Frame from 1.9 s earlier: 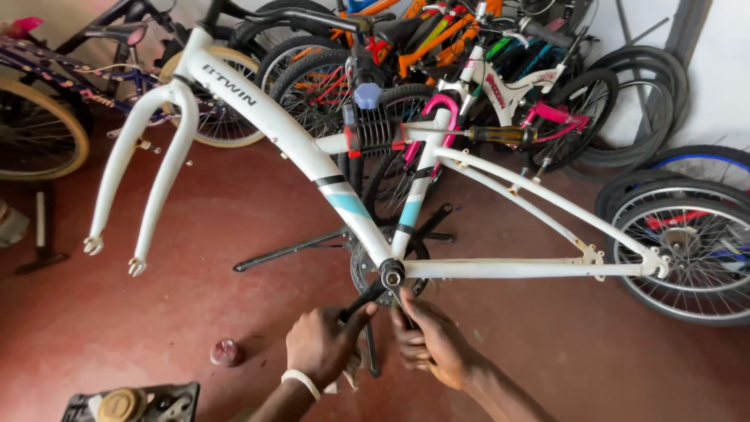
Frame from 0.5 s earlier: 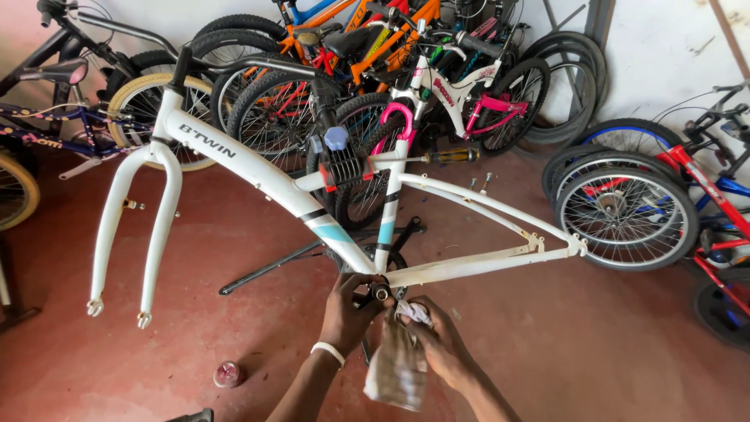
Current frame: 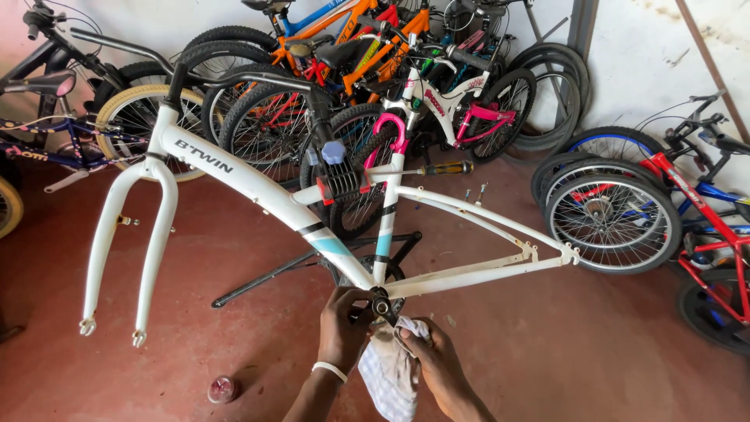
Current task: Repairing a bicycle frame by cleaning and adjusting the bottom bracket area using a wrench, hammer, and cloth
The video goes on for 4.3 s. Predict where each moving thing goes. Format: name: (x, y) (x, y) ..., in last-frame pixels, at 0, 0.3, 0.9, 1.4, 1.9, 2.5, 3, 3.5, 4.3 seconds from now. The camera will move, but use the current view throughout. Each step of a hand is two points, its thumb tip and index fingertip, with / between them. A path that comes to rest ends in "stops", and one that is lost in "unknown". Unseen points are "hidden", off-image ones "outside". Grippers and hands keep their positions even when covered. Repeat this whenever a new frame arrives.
white checked cloth: (390, 369) (395, 368) (384, 362) (370, 365) (361, 358) (383, 355) (368, 373) (393, 335) (406, 362)
left hand: (374, 312)/(375, 298) (381, 315)/(373, 304) (371, 305)/(378, 293) (370, 305)/(359, 306) (364, 334)/(345, 341) (364, 342)/(357, 330) (348, 325)/(343, 351) (353, 322)/(354, 354) (354, 328)/(347, 357)
right hand: (402, 329)/(399, 328) (401, 329)/(398, 334) (396, 326)/(394, 334) (382, 330)/(391, 339) (389, 331)/(358, 332) (400, 348)/(367, 336) (382, 343)/(377, 340) (400, 329)/(391, 321) (396, 327)/(391, 332)

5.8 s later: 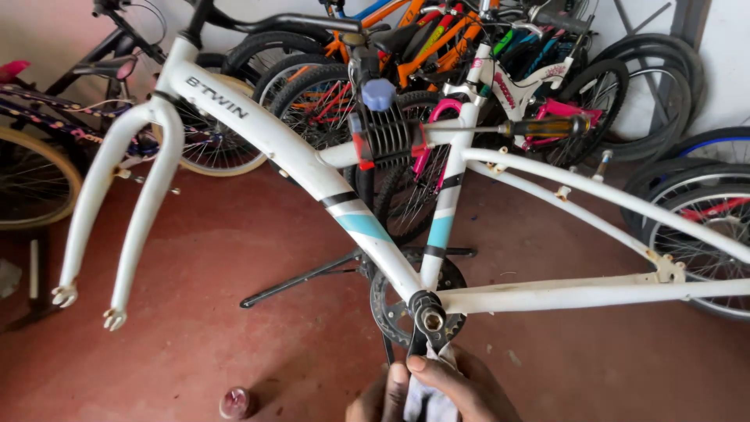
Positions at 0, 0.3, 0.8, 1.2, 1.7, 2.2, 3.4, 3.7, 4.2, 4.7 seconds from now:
white checked cloth: (429, 396) (418, 416) (412, 419) outside outside outside outside outside outside outside
metal socket wrench: (438, 342) (439, 359) (440, 348) (451, 360) (431, 359) (431, 360) (440, 374) (420, 358) stops
black crankset with chainring: (420, 302) (420, 311) (425, 305) (425, 300) (407, 293) (407, 291) (399, 292) (395, 293) (408, 292) (410, 295)
left hand: (399, 372)/(410, 385) (315, 343)/(382, 391) (379, 354)/(423, 350) (421, 369)/outside (401, 359)/outside (431, 345)/(403, 395) (423, 358)/(394, 404) (431, 359)/(405, 395) (439, 393)/(442, 379) (375, 353)/(404, 391)
right hand: (395, 377)/(380, 355) (404, 408)/(379, 386) (404, 363)/(406, 346) (439, 398)/(457, 403) (424, 397)/outside (422, 404)/(413, 411) outside outside outside/(407, 382) (450, 321)/(392, 362)

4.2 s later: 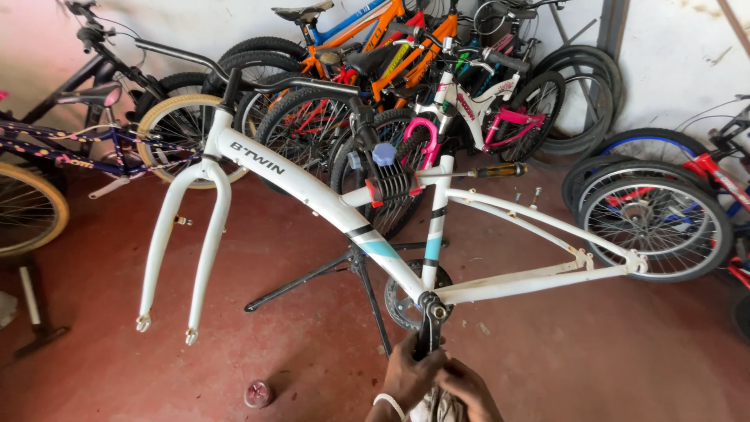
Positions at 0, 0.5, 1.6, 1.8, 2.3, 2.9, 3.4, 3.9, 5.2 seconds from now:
white checked cloth: (438, 406) (433, 391) (423, 381) (425, 387) (455, 393) (514, 340) (530, 324) (474, 272) (515, 352)
metal socket wrench: (435, 335) (434, 337) (427, 334) (429, 335) (452, 336) (475, 307) (493, 294) (475, 286) (501, 307)
black crankset with chainring: (422, 299) (423, 300) (420, 297) (423, 299) (429, 298) (440, 301) (438, 301) (433, 292) (444, 297)
left hand: (446, 353)/(445, 346) (409, 335)/(423, 356) (431, 375)/(395, 351) (433, 373)/(412, 356) (455, 366)/(453, 360) (496, 300)/(506, 315) (482, 284)/(492, 286) (464, 275)/(479, 269) (479, 275)/(497, 290)
right hand: (439, 372)/(423, 351) (448, 314)/(418, 339) (416, 353)/(408, 338) (426, 348)/(409, 353) (455, 370)/(453, 360) (517, 316)/(513, 293) (556, 321)/(551, 302) (494, 264)/(528, 287) (528, 377)/(521, 355)

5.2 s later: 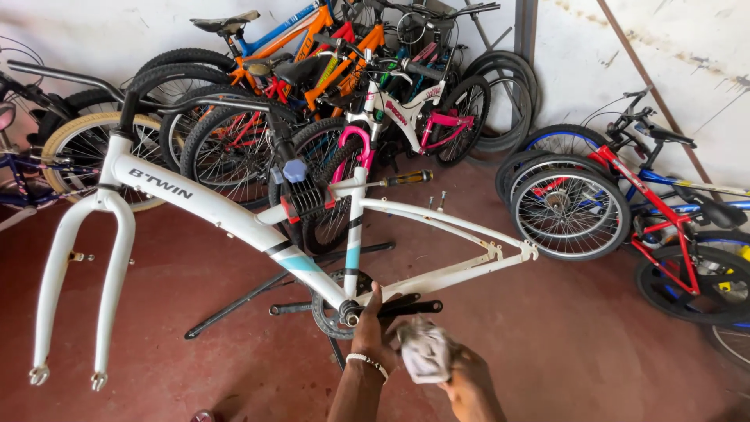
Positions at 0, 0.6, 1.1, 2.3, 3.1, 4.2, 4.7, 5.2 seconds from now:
white checked cloth: (424, 349) (398, 333) (394, 354) (352, 385) (359, 403) hidden (351, 374) (349, 370)
metal socket wrench: (398, 311) (375, 323) (370, 323) (353, 332) (356, 340) hidden (348, 335) (348, 337)
left hand: (375, 283)/(397, 294) (383, 303)/(397, 306) (357, 324)/(388, 318) (337, 343)/(332, 381) (345, 366)/(345, 384) (356, 361)/(348, 350) (359, 371)/(338, 348) (361, 381)/(331, 368)
right hand: (436, 370)/(429, 351) (411, 333)/(399, 306) (416, 347)/(396, 330) (358, 345)/(343, 351) (359, 355)/(348, 360) unknown

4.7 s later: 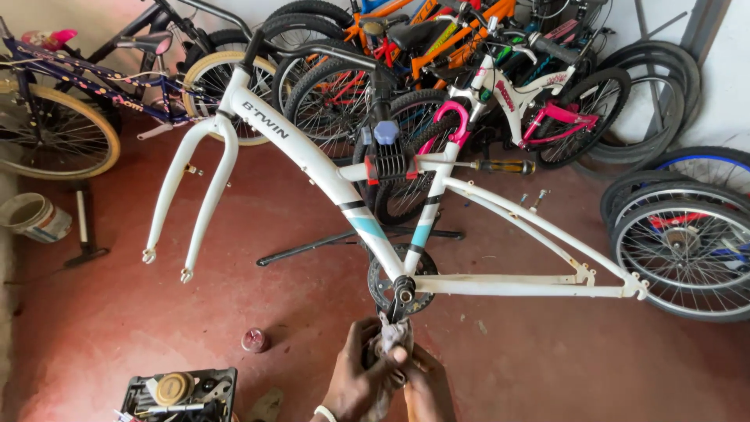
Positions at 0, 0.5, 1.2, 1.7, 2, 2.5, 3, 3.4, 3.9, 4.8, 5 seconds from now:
white checked cloth: (391, 352) (390, 346) (388, 362) (421, 330) (422, 323) (444, 303) (441, 293) (481, 280) (493, 279) (493, 275) (487, 258)
metal socket wrench: (398, 313) (397, 315) (400, 314) (413, 311) (417, 304) (429, 292) (417, 296) (412, 296) (405, 296) (416, 294) (415, 293)
black crankset with chainring: (402, 281) (397, 287) (392, 287) (397, 287) (400, 281) (414, 271) (396, 285) (397, 285) (396, 290) (416, 306) (415, 306)
left hand: (401, 352)/(386, 323) (400, 362)/(374, 339) (383, 300)/(405, 342) (420, 327)/(419, 307) (434, 332)/(432, 310) (473, 327)/(476, 321) (434, 333)/(430, 354) (479, 287)/(468, 264) (469, 299)/(471, 269) (491, 300)/(484, 282) (488, 285)/(478, 284)
right hand: (394, 350)/(386, 336) (392, 358)/(378, 339) (398, 353)/(410, 358) (410, 350)/(441, 338) (423, 341)/(435, 339) (467, 332)/(460, 298) (450, 285)/(466, 287) (470, 280)/(483, 256) (524, 241)/(487, 233) (533, 238)/(500, 249) (533, 242)/(499, 244)

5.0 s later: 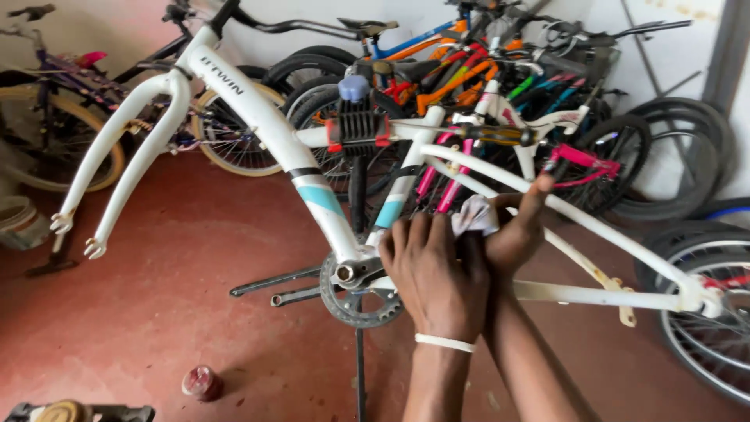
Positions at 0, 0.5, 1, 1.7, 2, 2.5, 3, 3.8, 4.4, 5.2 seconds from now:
white checked cloth: (473, 217) (464, 229) (469, 227) (460, 324) (412, 286) (393, 317) (380, 379) (356, 374) (349, 379) hidden
metal socket wrench: (364, 267) (359, 282) (360, 271) (356, 288) (341, 264) (343, 277) (344, 308) (338, 307) (343, 311) hidden
black crankset with chainring: (361, 285) (356, 289) (348, 272) (325, 222) (325, 227) (334, 249) (333, 250) (333, 256) (333, 261) hidden
left hand: (471, 245)/(454, 241) (455, 256)/(443, 260) (462, 249)/(442, 253) (446, 301)/(445, 262) (429, 274)/(407, 286) (384, 298)/(384, 332) (368, 295)/(358, 317) (358, 316)/(353, 319) (253, 324)/(304, 338) outside
right hand: (541, 181)/(491, 198) (523, 180)/(486, 215) (513, 197)/(497, 228) (462, 334)/(451, 319) (444, 295)/(436, 317) (407, 313)/(382, 334) (387, 351)/(365, 356) (373, 384)/(347, 372) (452, 342)/(429, 350) outside

